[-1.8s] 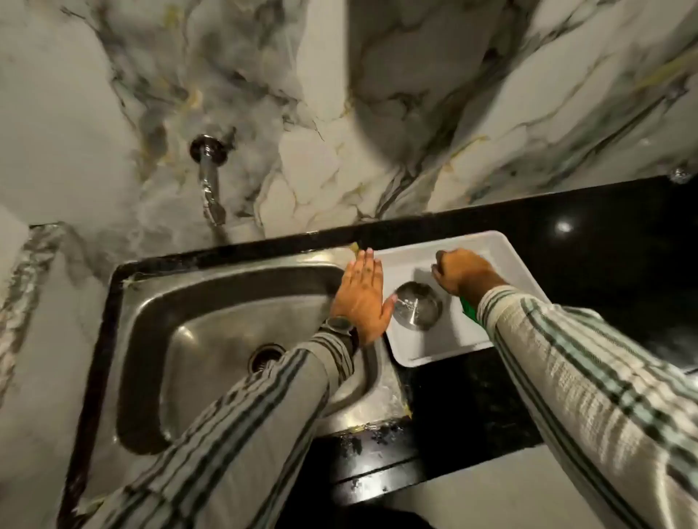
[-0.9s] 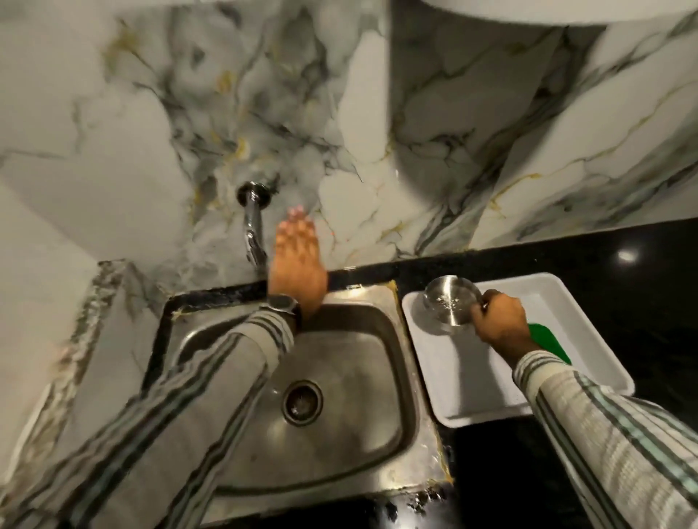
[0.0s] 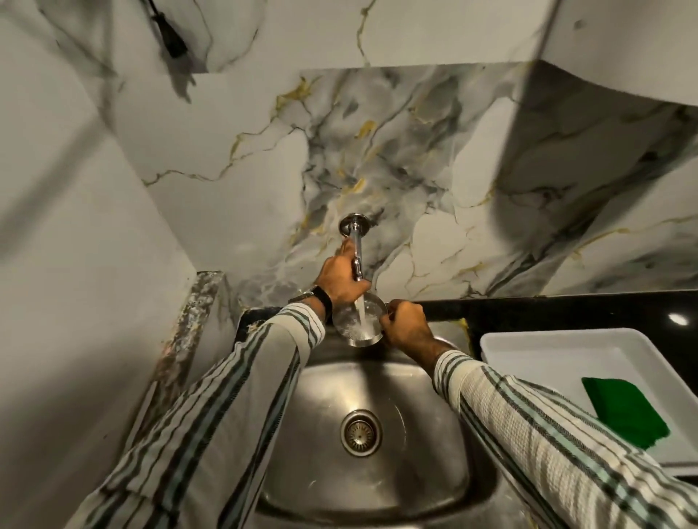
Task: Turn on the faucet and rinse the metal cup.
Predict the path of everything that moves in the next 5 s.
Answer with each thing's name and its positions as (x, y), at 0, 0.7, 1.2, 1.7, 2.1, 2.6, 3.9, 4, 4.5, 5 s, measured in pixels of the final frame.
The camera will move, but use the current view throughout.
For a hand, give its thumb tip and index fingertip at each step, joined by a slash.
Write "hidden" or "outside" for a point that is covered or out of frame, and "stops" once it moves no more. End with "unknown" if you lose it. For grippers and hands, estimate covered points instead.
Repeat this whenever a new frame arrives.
small metal cup: (361, 321) (368, 331) (371, 333) (378, 334) (404, 351) (407, 367) (411, 391) (404, 381) (399, 343) (437, 349)
left hand: (364, 283)/(351, 232) (361, 281)/(348, 234) (360, 280)/(350, 236) (359, 279)/(352, 240) (369, 277)/(347, 237) (369, 277)/(348, 239) (369, 277)/(347, 238) (369, 278)/(347, 238) (368, 277)/(345, 238) (392, 270)/(377, 234)
right hand: (386, 317)/(387, 321) (392, 325)/(396, 324) (396, 327)/(399, 326) (403, 329)/(405, 326) (433, 348)/(431, 354) (436, 371)/(433, 373) (439, 397)/(437, 401) (434, 381)/(434, 381) (415, 343)/(393, 325) (458, 333)/(461, 328)

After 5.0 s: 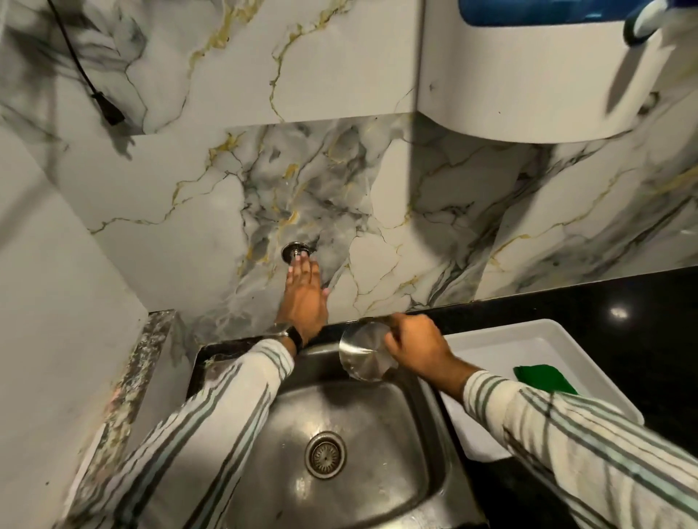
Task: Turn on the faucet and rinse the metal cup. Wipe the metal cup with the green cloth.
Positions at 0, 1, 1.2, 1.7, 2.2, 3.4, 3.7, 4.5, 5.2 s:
small metal cup: (366, 350) (419, 353) (405, 350) (382, 362) (359, 376) (374, 398) (376, 394) (378, 354) (369, 355)
green cloth: (544, 380) (545, 374) (502, 351) (375, 361) (363, 354) (371, 406) (392, 403) (378, 387) (411, 339)
left hand: (326, 287)/(311, 257) (396, 346)/(408, 350) (380, 341)/(393, 344) (363, 332)/(375, 346) (351, 331)/(357, 351) (376, 346)/(366, 367) (383, 345)/(355, 381) (369, 323)/(348, 359) (354, 335)/(346, 345)
right hand: (387, 335)/(391, 331) (551, 383)/(562, 372) (504, 366)/(500, 342) (392, 374)/(369, 353) (366, 376)/(380, 359) (391, 400)/(382, 392) (381, 398)/(396, 396) (368, 383)/(372, 383) (404, 324)/(389, 316)

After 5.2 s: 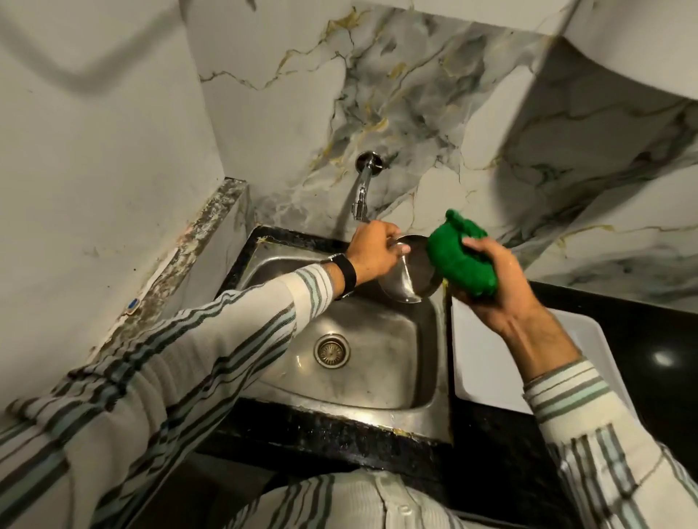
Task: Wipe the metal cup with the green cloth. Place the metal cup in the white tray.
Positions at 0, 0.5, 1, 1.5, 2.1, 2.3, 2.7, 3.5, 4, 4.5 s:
small metal cup: (410, 269) (428, 238) (430, 261) (437, 246) (434, 251) (434, 260) (439, 236) (450, 300) (471, 320) (496, 336)
green cloth: (461, 256) (469, 244) (440, 235) (483, 244) (475, 260) (467, 237) (448, 299) (565, 361) (559, 364) (581, 361)
left hand: (403, 247)/(392, 253) (403, 227)/(410, 217) (407, 243)/(416, 230) (408, 238)/(414, 219) (415, 248)/(409, 245) (413, 249)/(422, 236) (419, 230)/(414, 229) (437, 298)/(432, 297) (459, 319)/(452, 317) (488, 334)/(481, 333)
right hand: (458, 245)/(445, 235) (454, 260)/(448, 249) (450, 252)/(454, 207) (462, 257)/(469, 251) (455, 260)/(458, 259) (462, 267)/(464, 243) (435, 292)/(430, 282) (568, 361)/(567, 359) (570, 355)/(580, 363) (522, 339)/(519, 340)

